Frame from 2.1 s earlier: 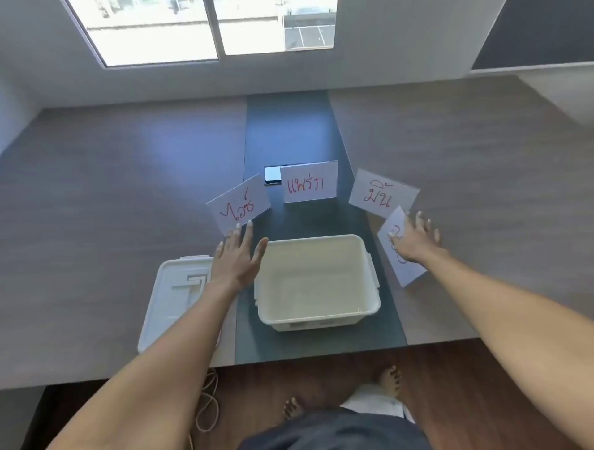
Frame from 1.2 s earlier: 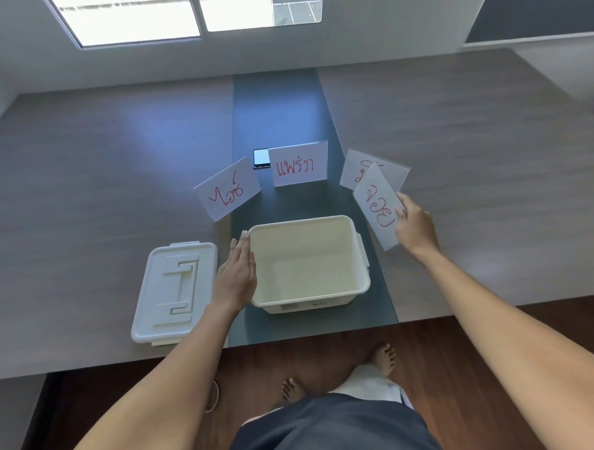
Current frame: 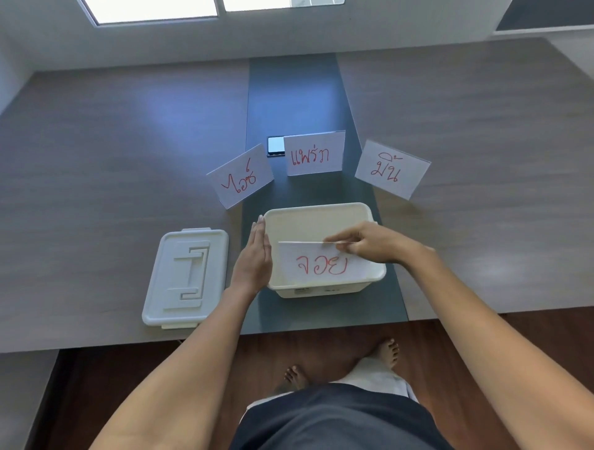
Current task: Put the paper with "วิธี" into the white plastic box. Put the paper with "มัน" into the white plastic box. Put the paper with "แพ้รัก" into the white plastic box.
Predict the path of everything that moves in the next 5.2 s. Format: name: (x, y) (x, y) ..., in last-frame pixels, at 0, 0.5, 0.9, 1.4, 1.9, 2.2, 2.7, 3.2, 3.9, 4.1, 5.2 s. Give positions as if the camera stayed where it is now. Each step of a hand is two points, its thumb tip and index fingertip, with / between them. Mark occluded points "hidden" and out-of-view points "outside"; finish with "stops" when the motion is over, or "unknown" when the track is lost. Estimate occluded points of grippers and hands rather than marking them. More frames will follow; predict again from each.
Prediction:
white paper card with red "จอย": (321, 264) (321, 278) (326, 276) stops
white paper card with red "มิ้น": (392, 169) (392, 169) (392, 169) (392, 169) (389, 170) (382, 175) (349, 158) (330, 224) (322, 271) stops
right hand: (342, 246)/(324, 242) (343, 276)/(325, 278) (352, 193)/(341, 187) (391, 170)/(396, 144) (408, 175)/(406, 165) (402, 174)/(399, 167) (381, 150)/(373, 139) (359, 210)/(347, 205) (351, 265)/(334, 266) (351, 262)/(333, 265) (327, 146)/(332, 127)

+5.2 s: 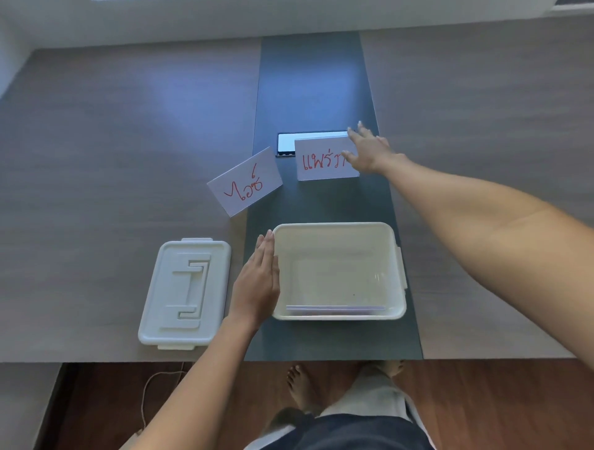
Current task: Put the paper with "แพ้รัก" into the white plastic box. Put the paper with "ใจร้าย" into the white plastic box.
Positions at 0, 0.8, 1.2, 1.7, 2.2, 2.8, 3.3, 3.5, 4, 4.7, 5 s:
white paper card with red "แพร่วา": (327, 158) (334, 164) (351, 158) (347, 243) (336, 301) stops
white paper card with red "ไอซ์": (245, 182) (245, 182) (245, 182) (245, 182) (245, 182) (245, 182) (245, 182) (245, 182) (245, 182) (262, 180) (286, 173)
right hand: (345, 153)/(352, 129) (369, 153)/(358, 149) (392, 142)/(386, 138) (404, 223)/(389, 217) (379, 284)/(365, 279) (373, 272)/(354, 272) (326, 211)/(326, 199) (309, 193)/(312, 175) (267, 170)/(261, 141) (286, 156)/(283, 162) (313, 152)/(306, 157)

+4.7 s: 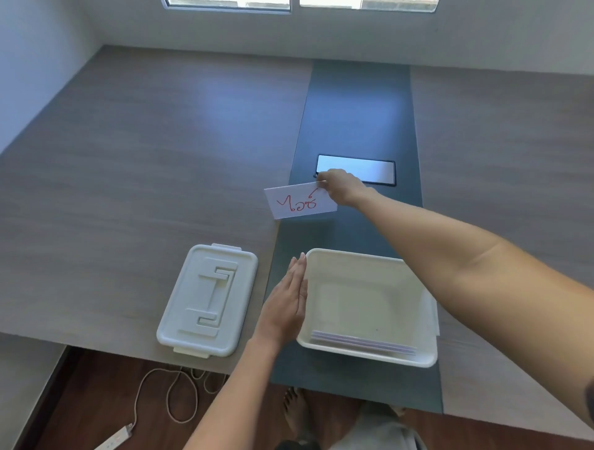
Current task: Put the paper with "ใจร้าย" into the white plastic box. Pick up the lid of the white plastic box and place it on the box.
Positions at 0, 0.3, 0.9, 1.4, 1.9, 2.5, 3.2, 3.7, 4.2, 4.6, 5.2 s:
white paper card with red "ไอซ์": (301, 200) (326, 198) (376, 228) (369, 316) (357, 337) (363, 337) stops
white plastic lid with handle: (208, 300) (208, 300) (208, 300) (208, 300) (208, 300) (208, 300) (208, 300) (208, 300) (207, 300) (206, 266) (275, 225)
left hand: (307, 281)/(306, 255) (306, 280)/(305, 255) (306, 280)/(306, 255) (305, 280)/(305, 255) (305, 280)/(304, 255) (305, 280)/(305, 254) (204, 291)/(190, 269) (170, 340)/(168, 343) (175, 333)/(184, 339) (167, 297)/(173, 295) (215, 233)/(223, 235)
right hand: (327, 181)/(323, 186) (356, 182)/(348, 185) (423, 214)/(414, 211) (410, 307)/(397, 298) (400, 341)/(382, 335) (380, 276)/(382, 254) (278, 244)/(278, 223) (223, 263)/(224, 240) (223, 259)/(234, 243) (235, 230)/(242, 230) (318, 188)/(329, 199)

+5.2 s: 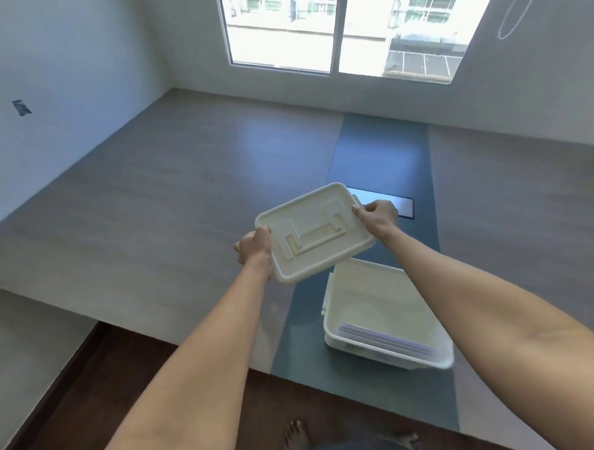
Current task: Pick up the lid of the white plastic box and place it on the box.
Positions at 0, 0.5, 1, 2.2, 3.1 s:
white plastic lid with handle: (315, 232) (378, 266) (387, 303) (391, 307) (389, 292)
white plastic box: (387, 314) (387, 314) (387, 314) (387, 314) (386, 297)
left hand: (265, 232)/(269, 236) (326, 250)/(327, 243) (336, 281)/(328, 268) (342, 282)/(330, 277) (335, 278)/(331, 272)
right hand: (354, 205)/(361, 217) (426, 262)/(440, 278) (448, 301)/(454, 318) (439, 308)/(456, 314) (445, 301)/(447, 300)

